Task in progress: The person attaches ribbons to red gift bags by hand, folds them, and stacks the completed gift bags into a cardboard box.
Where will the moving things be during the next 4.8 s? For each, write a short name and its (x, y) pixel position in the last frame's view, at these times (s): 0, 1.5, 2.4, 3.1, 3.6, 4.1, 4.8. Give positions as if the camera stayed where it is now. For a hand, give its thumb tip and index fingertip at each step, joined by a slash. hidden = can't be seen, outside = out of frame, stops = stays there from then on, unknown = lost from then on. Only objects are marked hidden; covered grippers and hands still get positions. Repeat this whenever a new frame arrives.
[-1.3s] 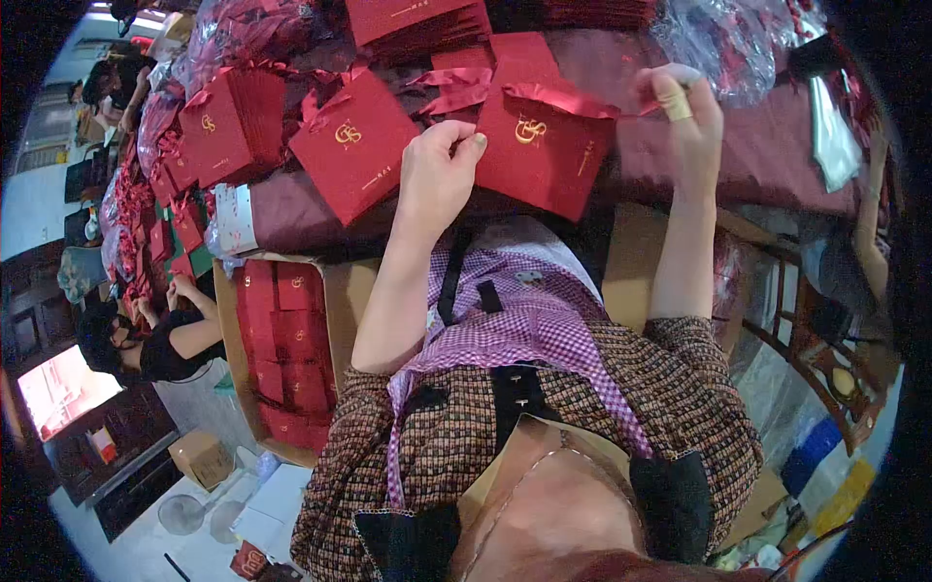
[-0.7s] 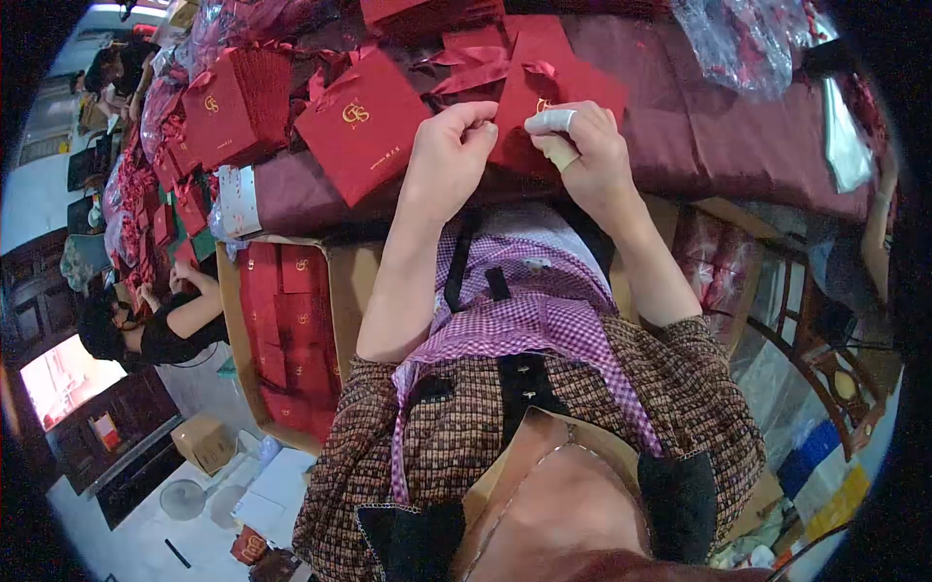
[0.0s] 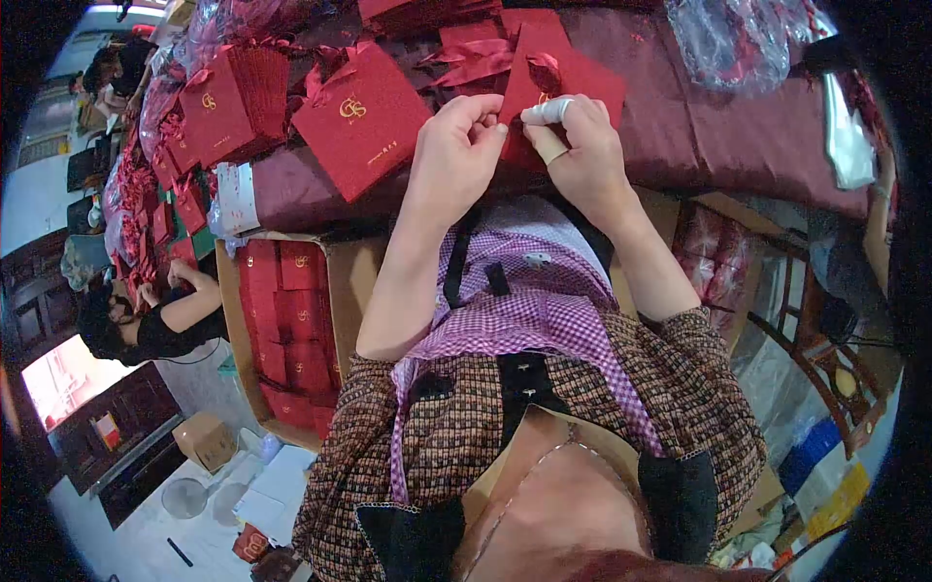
red gift bag with gold logo: (561, 102) (558, 136) (557, 183) (609, 162) (521, 142) (344, 37) (357, 119)
red satin ribbon: (546, 76) (555, 89) (523, 118) (535, 89) (462, 97) (375, 85) (296, 84)
left hand: (501, 127)/(502, 100) (529, 154)/(535, 139) (396, 122)/(401, 109) (546, 122)/(540, 91) (455, 112)/(460, 111) (283, 94)/(287, 76) (339, 114)/(331, 88)
right hand: (528, 130)/(534, 119) (558, 150)/(547, 117) (563, 132)/(565, 125) (576, 51)/(526, 53) (644, 84)/(594, 38) (366, 61)/(362, 20) (383, 172)/(345, 133)

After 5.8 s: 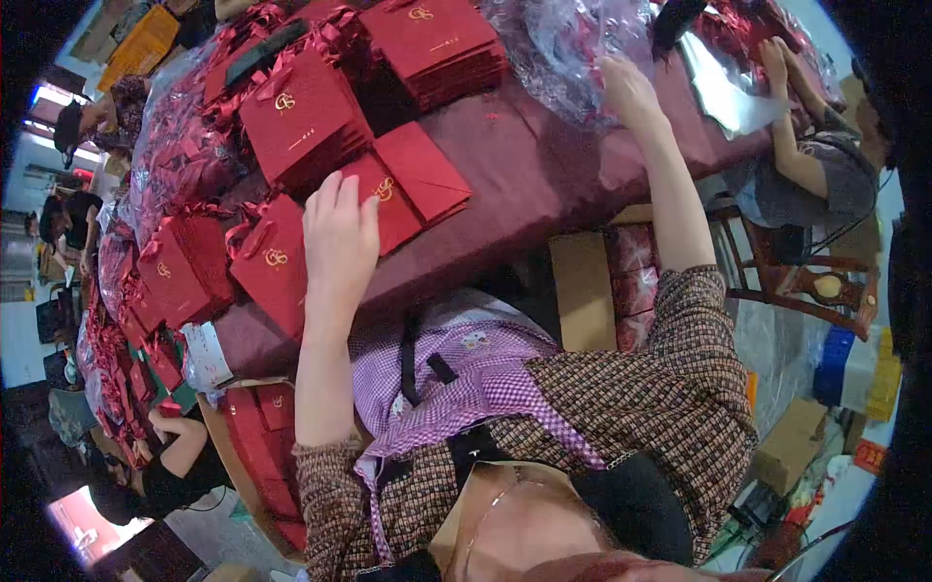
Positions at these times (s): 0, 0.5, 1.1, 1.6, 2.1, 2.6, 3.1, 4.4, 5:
red gift bag with gold logo: (405, 182) (404, 185) (420, 195) (431, 194) (432, 206) (431, 198) (426, 196) (422, 214) (409, 236)
red satin ribbon: hidden hidden hidden hidden hidden (512, 107) (473, 178) (519, 234) (420, 219)
red satin ribbon: hidden hidden hidden hidden hidden (498, 108) (486, 150) stops
clear plastic bag of ribbons: (575, 51) (574, 45) (580, 59) (582, 55) (588, 56) (572, 63) (583, 51) (529, 96) (529, 96)
left hand: (369, 200)/(354, 180) (385, 177)/(349, 177) (382, 187)/(357, 185) (381, 183)/(359, 186) (373, 195)/(362, 192) (364, 194)/(362, 179) (361, 187)/(359, 172) (377, 213)/(365, 197) (364, 229)/(353, 210)
right hand: (604, 77)/(603, 70) (614, 75)/(619, 66) (637, 59)/(634, 45) (604, 96)/(589, 92) (623, 123)/(612, 112) (503, 98)/(495, 72) (516, 83)/(513, 57) (428, 189)/(427, 175) (396, 221)/(402, 210)

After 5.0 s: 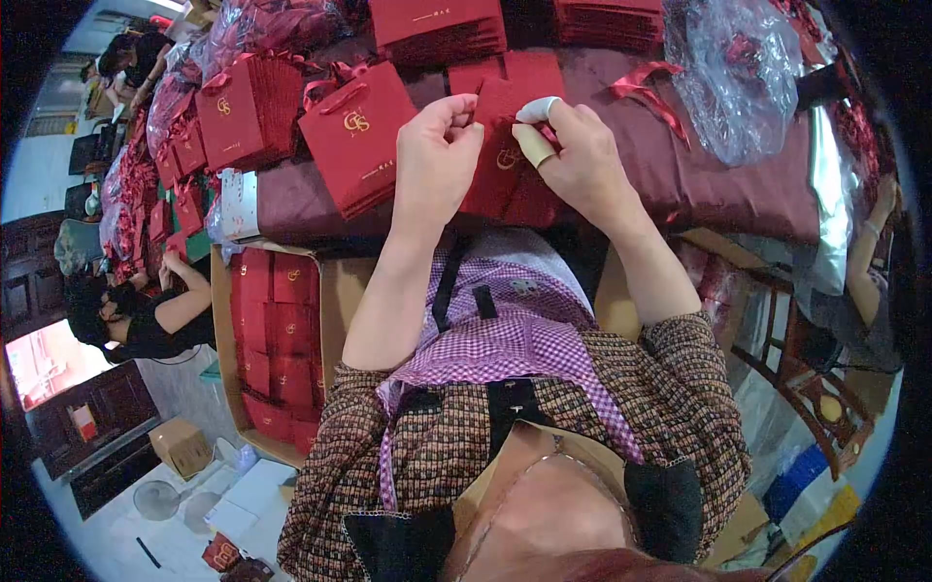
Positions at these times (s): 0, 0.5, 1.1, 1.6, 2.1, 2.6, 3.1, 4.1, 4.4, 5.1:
red gift bag with gold logo: (517, 153) (520, 158) (520, 160) (528, 168) (537, 173) (537, 176) (530, 198) (556, 142) (540, 125) (526, 128)
red satin ribbon: (546, 138) (555, 202) (555, 208) (552, 217) (570, 203) (573, 179) (586, 202) (580, 131) (551, 112) (536, 113)
left hand: (477, 124)/(472, 101) (488, 132)/(487, 105) (493, 130)/(489, 102) (499, 133)/(501, 108) (504, 131)/(508, 106) (508, 141)/(514, 129) (484, 126)/(493, 125) (502, 130)/(492, 119) (482, 117)/(469, 107) (470, 115)/(464, 106)
right hand: (520, 129)/(531, 121) (523, 128)/(533, 127) (522, 132)/(536, 129) (531, 142)/(542, 137) (538, 125)/(546, 117) (560, 130)/(561, 96) (575, 148)/(563, 139) (597, 80)/(584, 62) (624, 181)/(595, 171) (575, 158)/(572, 145)

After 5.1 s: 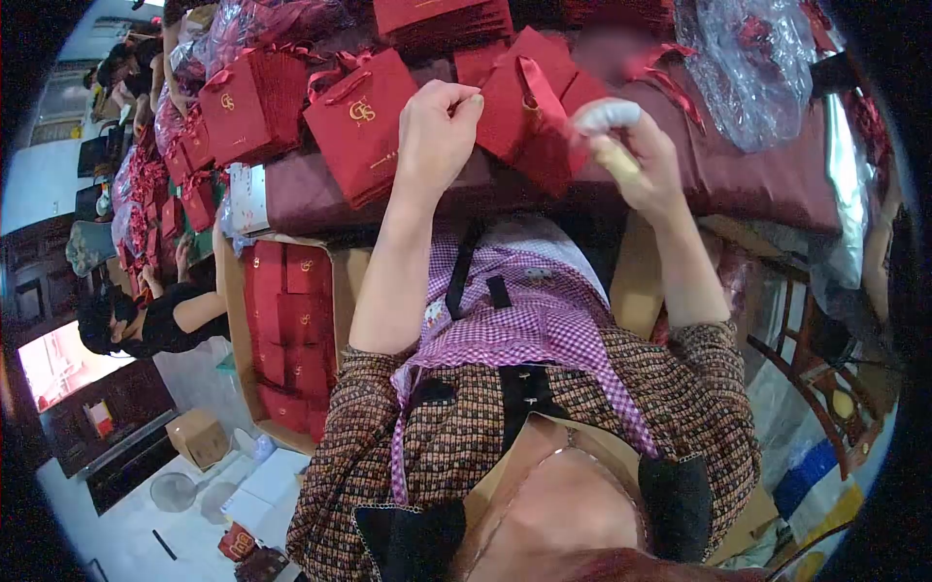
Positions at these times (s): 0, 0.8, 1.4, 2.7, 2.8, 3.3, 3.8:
red gift bag with gold logo: (536, 112) (534, 105) (535, 85) (515, 106) (518, 106) (523, 106) (525, 88)
red satin ribbon: (545, 96) (532, 79) (536, 63) (505, 94) (507, 94) (510, 91) (516, 75)
left hand: (477, 101)/(470, 92) (485, 109)/(485, 100) (499, 115)/(510, 107) (480, 137)/(483, 121) (484, 138)/(487, 122) (490, 140)/(489, 128) (500, 137)/(502, 121)
right hand: (586, 142)/(583, 129) (519, 123)/(527, 115) (538, 123)/(538, 123) (516, 146)/(522, 137) (514, 144)/(519, 135) (512, 139)/(521, 137) (521, 127)/(527, 121)

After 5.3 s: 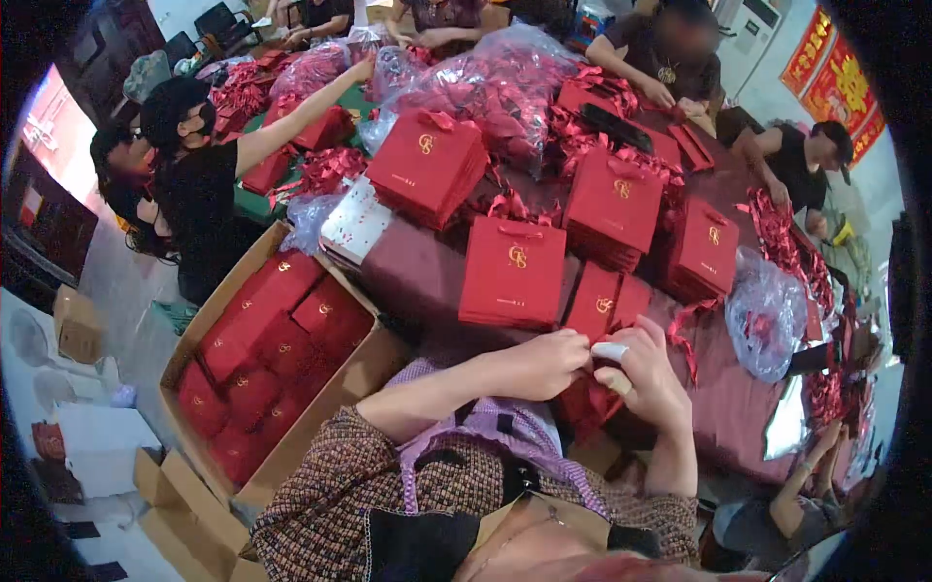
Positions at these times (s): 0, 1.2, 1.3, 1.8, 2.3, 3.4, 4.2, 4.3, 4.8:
red gift bag with gold logo: (594, 390) (596, 377) (591, 373) (601, 380) (612, 404) (598, 351) (599, 365) stops
red satin ribbon: (600, 381) (612, 339) (605, 337) (615, 323) (640, 335) (573, 291) (578, 305) (576, 304) (585, 305)
red satin ribbon: (684, 342) (684, 342) (684, 342) (684, 342) (684, 342) (687, 344) (647, 352) (646, 355) (644, 371)
left hand: (576, 377)/(581, 374) (582, 343)/(590, 328) (572, 336)/(581, 321) (590, 360)/(597, 327) (593, 371)/(602, 357) (576, 327)/(585, 312) (592, 331)/(584, 323) stops
right hand: (598, 378)/(603, 351) (618, 330)/(614, 325) (640, 319)/(640, 308) (609, 336)/(618, 331) (639, 343)/(634, 330) (695, 358)/(699, 330) (648, 367)/(651, 349) (647, 369)/(649, 353) (649, 362)/(658, 353)

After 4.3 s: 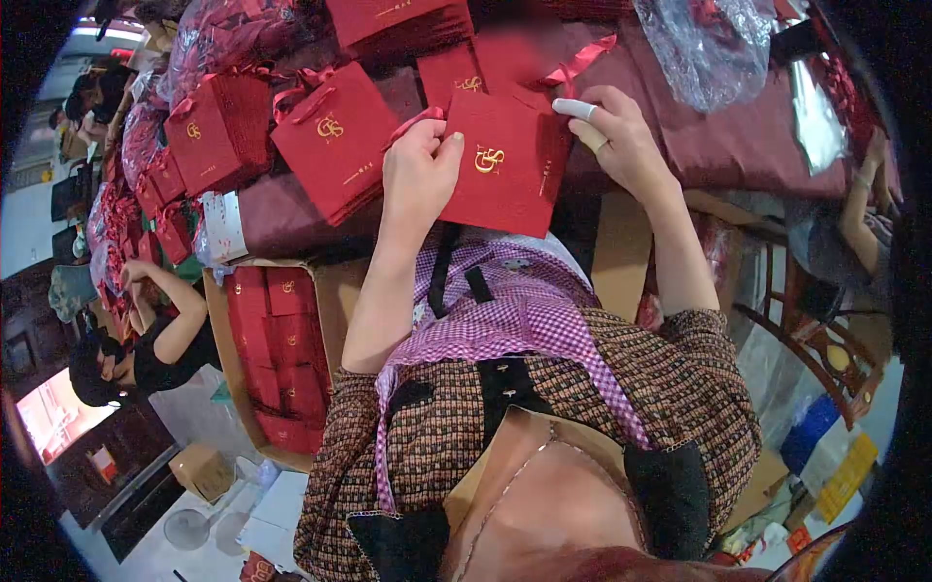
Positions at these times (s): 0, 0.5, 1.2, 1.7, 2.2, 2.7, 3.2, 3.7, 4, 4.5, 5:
red gift bag with gold logo: (502, 163) (509, 158) (506, 160) (505, 160) (510, 165) (513, 165) (533, 201) (544, 194) (541, 190) (536, 166) (537, 189)
red satin ribbon: (418, 121) (428, 113) (444, 106) (444, 104) (449, 105) (451, 105) (463, 125) (473, 115) (479, 111) (488, 103) (419, 188)
red satin ribbon: (556, 113) (558, 138) (535, 155) (539, 168) (537, 178) (540, 180) hidden hidden hidden (543, 122) (518, 119)
left hand: (457, 134)/(449, 131) (464, 140)/(455, 124) (473, 138)/(464, 120) (470, 136)/(461, 119) (475, 139)/(468, 118) (474, 139)/(471, 118) (495, 153)/(491, 127) (480, 149)/(481, 124) (490, 139)/(491, 126) (497, 144)/(502, 125) (504, 163)/(510, 147)
right hand: (578, 127)/(564, 106) (565, 119)/(567, 103) (496, 137)/(509, 120) (501, 132)/(510, 113) (495, 130)/(510, 112) (494, 126)/(508, 108) (505, 132)/(516, 115) (539, 143)/(557, 126) (537, 157)/(556, 139) (530, 148)/(543, 137) (555, 143)/(540, 130)

